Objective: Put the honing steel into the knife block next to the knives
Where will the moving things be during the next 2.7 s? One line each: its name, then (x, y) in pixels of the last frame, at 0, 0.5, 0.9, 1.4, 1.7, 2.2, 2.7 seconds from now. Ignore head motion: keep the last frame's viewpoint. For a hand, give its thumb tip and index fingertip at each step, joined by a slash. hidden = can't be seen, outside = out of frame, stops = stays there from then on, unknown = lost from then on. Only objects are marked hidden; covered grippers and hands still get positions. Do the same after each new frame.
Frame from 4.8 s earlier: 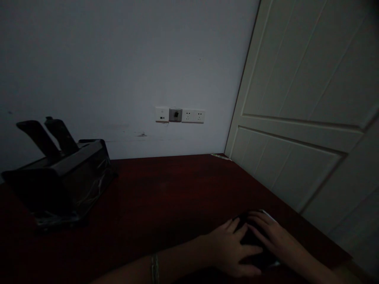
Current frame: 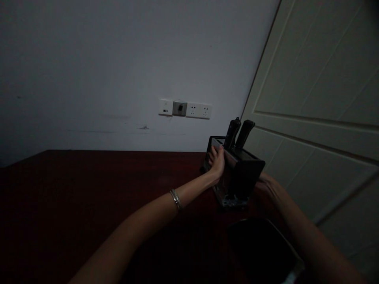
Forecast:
left hand: (220, 146)/(212, 146) (199, 149)/(198, 148) (130, 158)/(133, 159) (111, 183)/(109, 178) (111, 186)/(110, 181) (110, 186)/(112, 183) (111, 186)/(113, 182)
right hand: (237, 169)/(237, 167) (258, 156)/(248, 164) (334, 157)/(315, 151) (145, 196)/(146, 188) (157, 197)/(162, 187) stops

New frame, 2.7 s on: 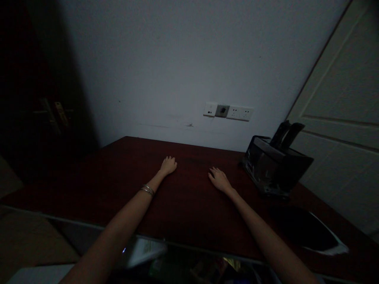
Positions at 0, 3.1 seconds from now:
left hand: (175, 162)/(175, 160) (280, 221)/(290, 224)
right hand: (209, 174)/(210, 169) (330, 236)/(323, 231)

